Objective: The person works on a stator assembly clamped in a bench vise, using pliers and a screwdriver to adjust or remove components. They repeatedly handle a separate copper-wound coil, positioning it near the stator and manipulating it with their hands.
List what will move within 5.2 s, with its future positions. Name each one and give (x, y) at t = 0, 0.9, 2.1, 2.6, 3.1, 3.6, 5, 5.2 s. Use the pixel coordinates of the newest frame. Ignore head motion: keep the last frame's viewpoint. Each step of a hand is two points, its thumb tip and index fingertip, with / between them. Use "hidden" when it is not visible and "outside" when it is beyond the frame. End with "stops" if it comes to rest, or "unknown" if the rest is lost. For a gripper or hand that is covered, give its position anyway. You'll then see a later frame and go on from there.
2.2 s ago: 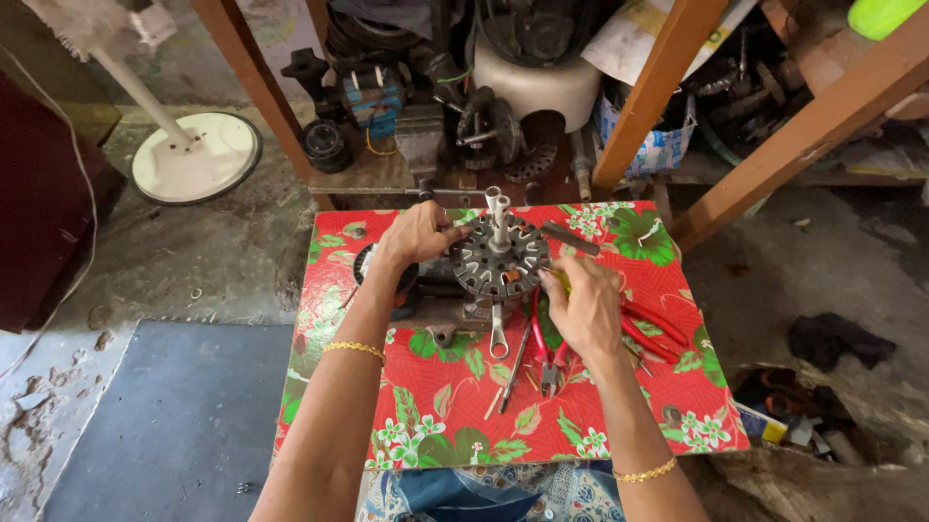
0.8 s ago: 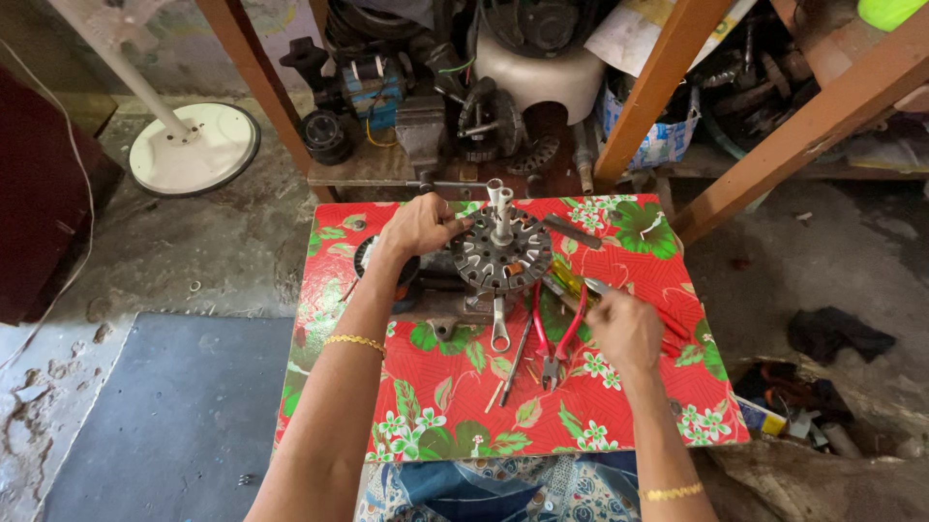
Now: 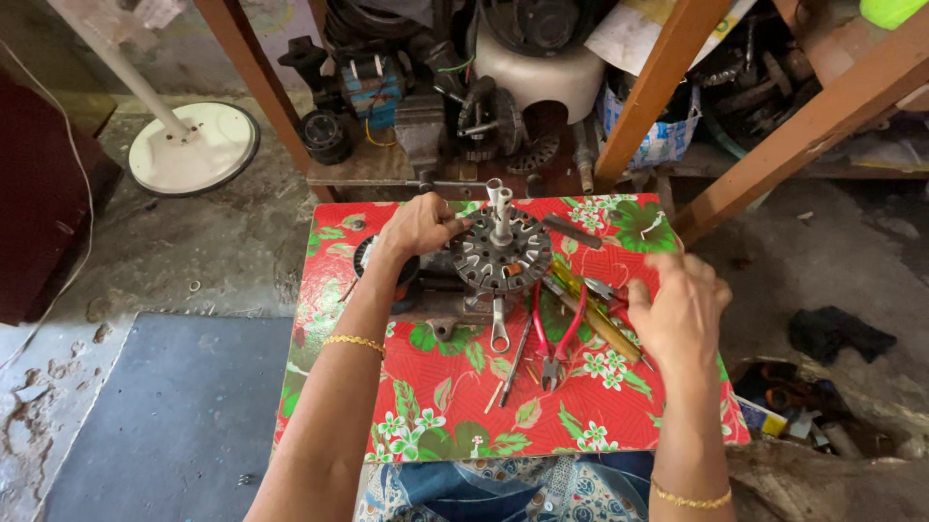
right hand: (629, 280)/(649, 261) (541, 292)/(539, 288) (587, 287)/(583, 283) (554, 267)/(554, 265) (560, 259)/(567, 271) (544, 300)/(549, 309) (557, 251)/(567, 260) (560, 251)/(572, 263)

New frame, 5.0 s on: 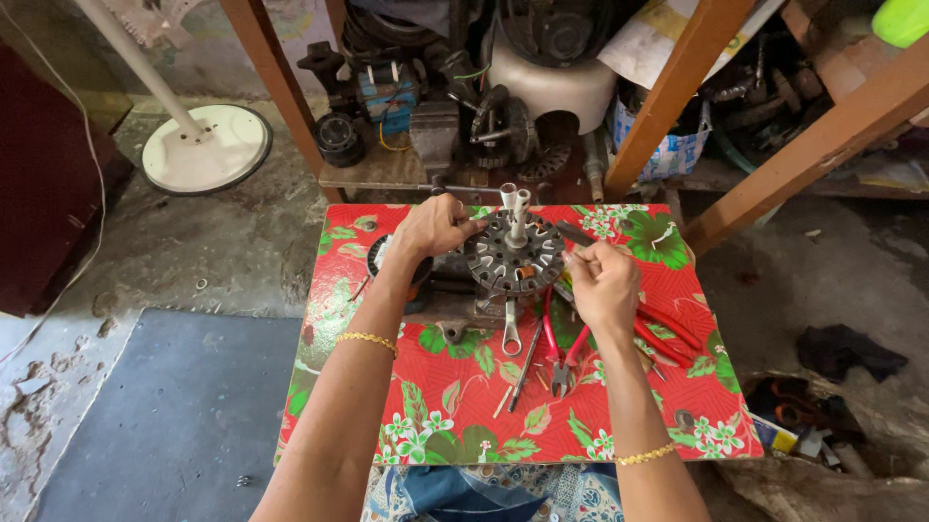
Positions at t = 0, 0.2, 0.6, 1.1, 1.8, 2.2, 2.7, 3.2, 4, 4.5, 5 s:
black spool of copper wire: (399, 267) (399, 267) (399, 267) (399, 267) (399, 267) (406, 272) (476, 294) (503, 279) (515, 302) (529, 377) (496, 287)
left hand: (483, 224)/(457, 232) (482, 224)/(458, 232) (483, 224)/(470, 224) (482, 222)/(457, 231) (474, 198)/(458, 200) (424, 291)/(419, 230) (453, 304)/(448, 236) (486, 296)/(458, 247) (500, 333)/(504, 262) (497, 394)/(541, 338) (463, 313)/(454, 229)
right hand: (569, 254)/(579, 264) (572, 254)/(583, 266) (563, 305)/(563, 311) (568, 318)/(571, 329) (613, 275)/(629, 263) (524, 314)/(531, 292) (460, 368)/(462, 295) (506, 362)/(504, 368) (544, 373)/(535, 373) (563, 307)/(558, 315) (503, 341)/(518, 338)

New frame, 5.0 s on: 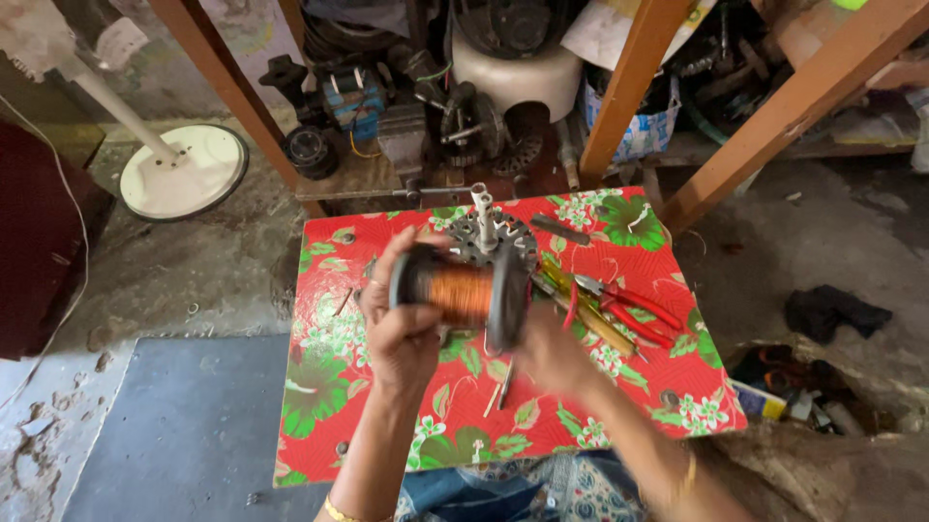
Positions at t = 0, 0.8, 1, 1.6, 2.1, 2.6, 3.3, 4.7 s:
black spool of copper wire: (460, 293) (491, 378) (477, 380) (603, 408) (387, 281) (417, 335) (500, 357) (493, 384)
left hand: (430, 322)/(414, 239) (465, 388)/(497, 330) (427, 366)/(470, 314) (549, 372)/(606, 341) (327, 292)/(345, 263) (363, 329)/(405, 271) (447, 340)/(491, 288) (441, 365)/(486, 311)
right hand: (477, 345)/(492, 340) (517, 327)/(516, 345) (527, 344)/(522, 362) (735, 386)/(746, 388) (647, 350)/(634, 300) (708, 260)/(731, 282) (693, 302)/(712, 313) (692, 270)/(696, 277)

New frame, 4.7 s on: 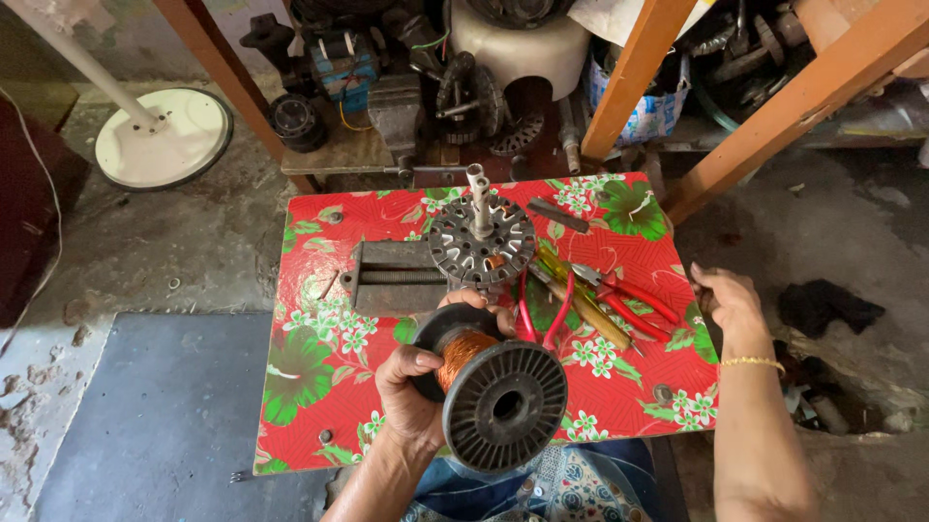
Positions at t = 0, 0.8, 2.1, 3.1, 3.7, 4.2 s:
black spool of copper wire: (482, 380) (390, 345) (480, 344) (425, 284) (382, 281) (401, 273)
left hand: (427, 359)/(477, 301) (336, 335)/(383, 272) (451, 354)/(463, 276) (413, 307)/(379, 238) (327, 295)/(340, 243) (427, 268)/(380, 233)
right hand: (691, 261)/(695, 267) (673, 277)/(680, 253) (481, 316)/(472, 314) (478, 365)/(477, 369) (478, 333)/(472, 330) (473, 340)/(458, 327)

